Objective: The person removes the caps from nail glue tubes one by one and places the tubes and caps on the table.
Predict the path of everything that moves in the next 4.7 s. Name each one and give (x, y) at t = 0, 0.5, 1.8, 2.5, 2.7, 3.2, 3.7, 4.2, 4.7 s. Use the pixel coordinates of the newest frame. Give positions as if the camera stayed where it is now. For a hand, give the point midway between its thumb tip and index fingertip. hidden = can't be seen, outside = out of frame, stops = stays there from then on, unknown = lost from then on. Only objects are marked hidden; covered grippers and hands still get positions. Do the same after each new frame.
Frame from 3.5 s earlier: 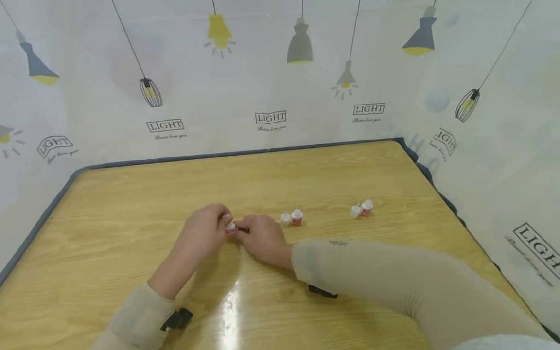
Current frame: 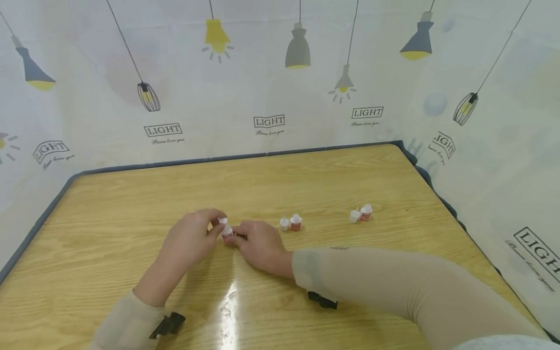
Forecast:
white nail glue cap: (223, 223) (223, 224) (223, 224) (221, 224) (220, 222) (215, 215) (212, 208) (212, 205) (216, 201)
left hand: (229, 221) (229, 223) (228, 221) (228, 223) (227, 221) (222, 215) (219, 208) (219, 204) (223, 200)

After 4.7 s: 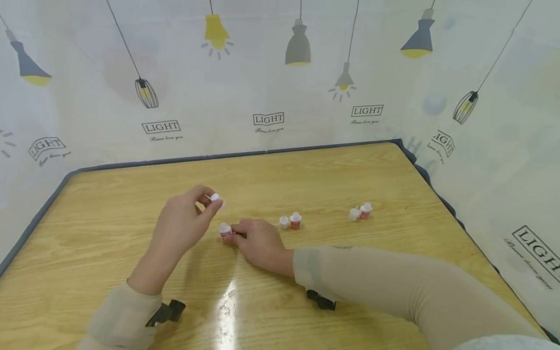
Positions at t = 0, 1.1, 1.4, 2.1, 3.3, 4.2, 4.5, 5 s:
white nail glue cap: (215, 199) (216, 197) (209, 199) (212, 241) (208, 244) (211, 234) stops
left hand: (222, 198) (220, 194) (214, 194) (204, 213) (217, 244) (221, 236) stops

